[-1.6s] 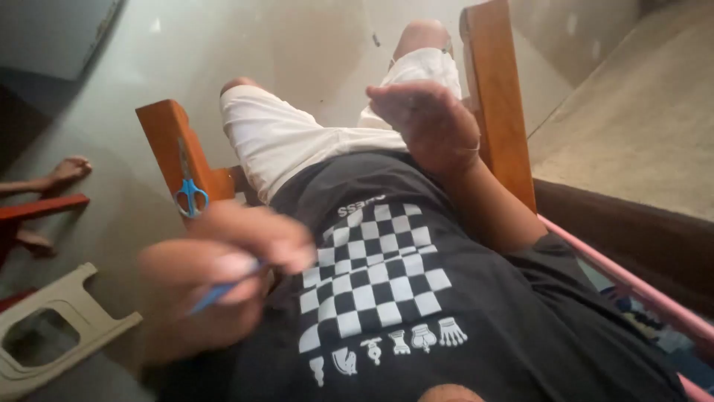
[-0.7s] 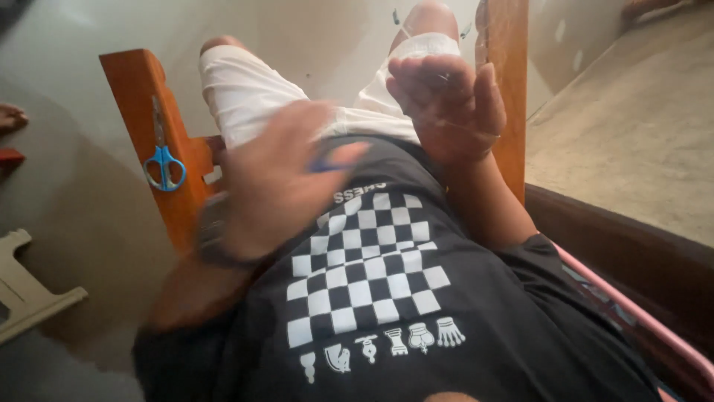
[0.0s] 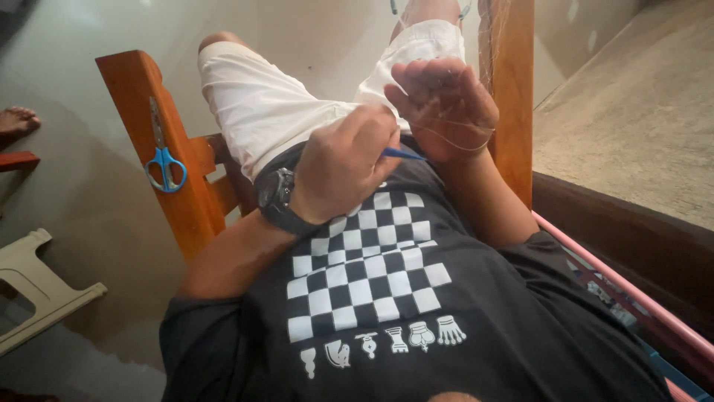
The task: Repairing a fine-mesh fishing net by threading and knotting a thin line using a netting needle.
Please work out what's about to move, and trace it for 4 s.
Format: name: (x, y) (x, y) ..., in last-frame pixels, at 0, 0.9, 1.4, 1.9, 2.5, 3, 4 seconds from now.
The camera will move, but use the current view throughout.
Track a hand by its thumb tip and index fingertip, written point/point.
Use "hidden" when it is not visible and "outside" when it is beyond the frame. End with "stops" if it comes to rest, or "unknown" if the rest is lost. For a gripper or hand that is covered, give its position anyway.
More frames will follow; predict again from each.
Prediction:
blue netting needle: (396, 153) (438, 229) (439, 236) (441, 238) (434, 240) (429, 228) (388, 156)
fine-mesh fishing net with weighted line: (463, 69) (473, 86) (468, 87) (465, 85) (466, 84) (468, 85) (461, 87)
left hand: (397, 147)/(391, 137) (414, 207)/(426, 211) (427, 217)/(437, 209) (422, 220)/(428, 217) (421, 216)/(420, 219) (412, 202)/(406, 212) (378, 167)/(379, 144)
right hand: (468, 73)/(437, 65) (450, 117)/(446, 110) (470, 138)/(452, 124) (462, 135)/(446, 120) (443, 135)/(441, 122) (444, 130)/(441, 122) (441, 147)/(442, 121)

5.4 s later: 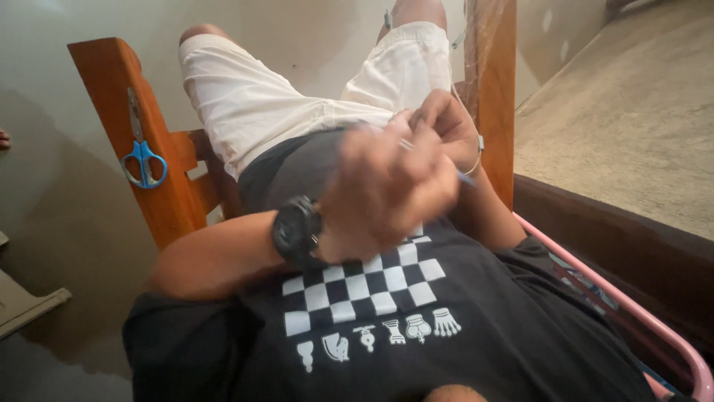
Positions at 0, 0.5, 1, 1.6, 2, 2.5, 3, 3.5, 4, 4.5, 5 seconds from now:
blue netting needle: (446, 168) (468, 248) (382, 165) (382, 155) (388, 151) (371, 161) (298, 140) (213, 147) (151, 188) (268, 301) (280, 247)
fine-mesh fishing net with weighted line: (463, 85) (460, 83) (459, 83) (461, 84) (462, 85) (461, 86) (451, 82) (421, 71) (411, 53) (433, 55) (426, 54)
left hand: (418, 154)/(424, 168) (458, 253)/(463, 245) (380, 183)/(368, 172) (381, 170)/(367, 170) (385, 172)/(377, 150) (371, 162)/(361, 148) (267, 133)/(270, 126) (184, 150)/(178, 134) (204, 184)/(179, 175) (285, 287)/(301, 278) (184, 379)/(245, 359)
right hand: (420, 148)/(428, 130) (428, 146)/(439, 120) (430, 144)/(440, 121) (431, 145)/(443, 122) (431, 147)/(441, 123) (423, 145)/(432, 124) (399, 131)/(410, 114) (384, 122)/(394, 100) (375, 107)/(384, 87) (410, 100)/(424, 81) (414, 107)/(424, 84)

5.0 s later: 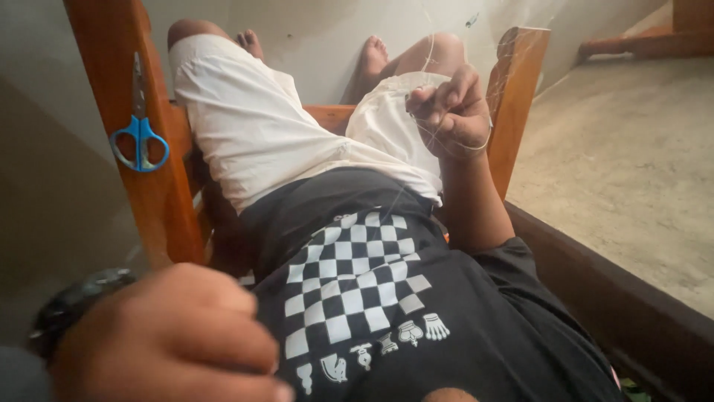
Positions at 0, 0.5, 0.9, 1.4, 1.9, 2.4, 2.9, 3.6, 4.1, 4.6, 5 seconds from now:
blue netting needle: (310, 262) (332, 207) (420, 190) (393, 185) (384, 236) (385, 169) (368, 195) (305, 253) (336, 245) (384, 237) (394, 241)
fine-mesh fishing net with weighted line: (463, 76) (469, 87) (472, 91) (472, 88) (474, 88) (473, 88) (474, 88) (471, 91) stops
left hand: outside/(281, 387) (379, 187)/(357, 177) (439, 170)/(411, 161) (405, 191)/(414, 161) (417, 227)/(418, 236) (417, 180)/(407, 140) (412, 190)/(410, 192) (387, 224)/(401, 207) (399, 233)/(407, 234) (426, 229)/(422, 239) (434, 236)/(427, 244)
right hand: (440, 126)/(454, 105) (434, 139)/(451, 119) (433, 142)/(450, 123) (440, 139)/(456, 121) (440, 139)/(458, 119) (442, 140)/(460, 120) (437, 137)/(454, 119) (431, 146)/(447, 127) (428, 152)/(446, 135) (427, 156)/(445, 137) (432, 149)/(448, 133)

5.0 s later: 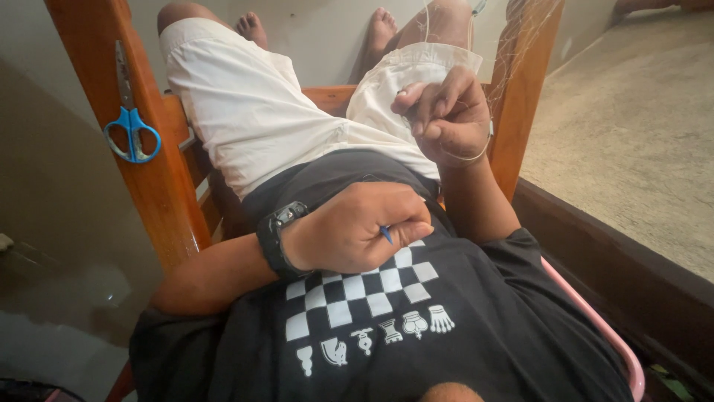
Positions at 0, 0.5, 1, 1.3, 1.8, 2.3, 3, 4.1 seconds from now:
blue netting needle: (385, 232) (373, 263) (347, 273) (327, 275) (301, 264) (289, 232) (287, 228) (330, 218)
left hand: (426, 226)/(420, 234) (416, 240)/(409, 246) (393, 237)/(393, 236) (372, 245)/(375, 242) (344, 230)/(347, 231) (323, 208)/(327, 216) (320, 205)/(318, 212) (331, 213)/(344, 201)
right hand: (427, 132)/(445, 114) (443, 133)/(446, 110) (459, 138)/(445, 102) (463, 133)/(451, 99) (467, 134)/(451, 95) (471, 132)/(453, 103) (466, 114)/(447, 107) (429, 113)/(427, 106)

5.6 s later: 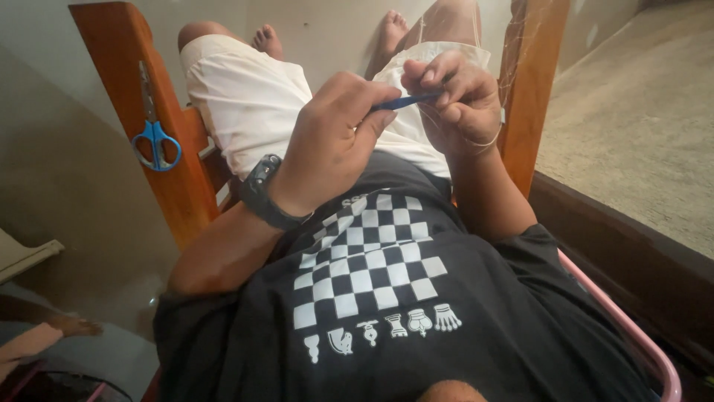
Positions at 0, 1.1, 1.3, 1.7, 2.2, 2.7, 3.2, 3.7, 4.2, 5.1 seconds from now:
blue netting needle: (397, 103) (475, 138) (487, 174) (397, 179) (369, 122) (367, 126) (349, 136) (352, 141) (362, 126) (223, 128)
fine-mesh fishing net with weighted line: (473, 67) (467, 48) (440, 39) (422, 30) (422, 35) (441, 37) (443, 44) (430, 42) (429, 45) (442, 40)
left hand: (392, 113)/(398, 96) (429, 67)/(440, 73) (517, 260)/(531, 258) (380, 190)/(391, 182) (370, 136)/(371, 118) (372, 126)/(361, 97) (357, 134)/(340, 65) (357, 144)/(353, 87) (364, 134)/(360, 80) (189, 142)/(201, 122)
right hand: (445, 111)/(443, 107) (446, 91)/(423, 102) (425, 96)/(416, 92) (424, 90)/(418, 85) (421, 88)/(415, 84) (424, 97)/(423, 93) (427, 96)/(422, 89) (432, 88)/(426, 84) (430, 90)/(425, 86) (420, 85)/(422, 81)

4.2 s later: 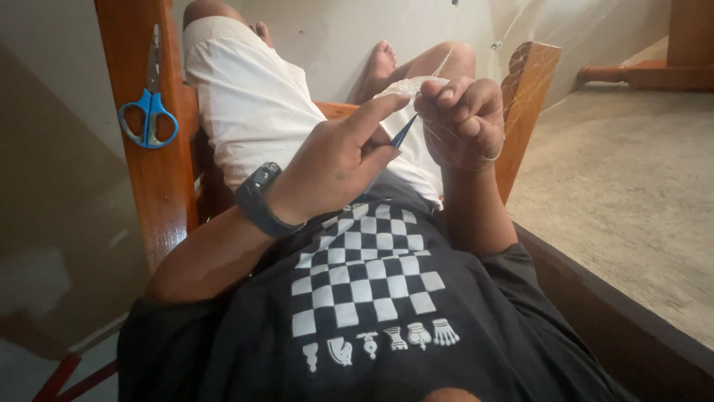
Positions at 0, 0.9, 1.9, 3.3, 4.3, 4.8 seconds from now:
blue netting needle: (396, 142) (313, 120) (287, 31) hidden hidden hidden
fine-mesh fishing net with weighted line: (471, 83) (484, 81) (462, 72) (437, 75) (439, 79) (432, 82)
left hand: (394, 150)/(406, 100) (280, 127)/(291, 109) outside unknown
right hand: (462, 121)/(461, 117) (455, 115)/(459, 112) (445, 116)/(446, 120) (426, 105)/(426, 105) (427, 108)/(427, 110) (417, 115)/(417, 112)

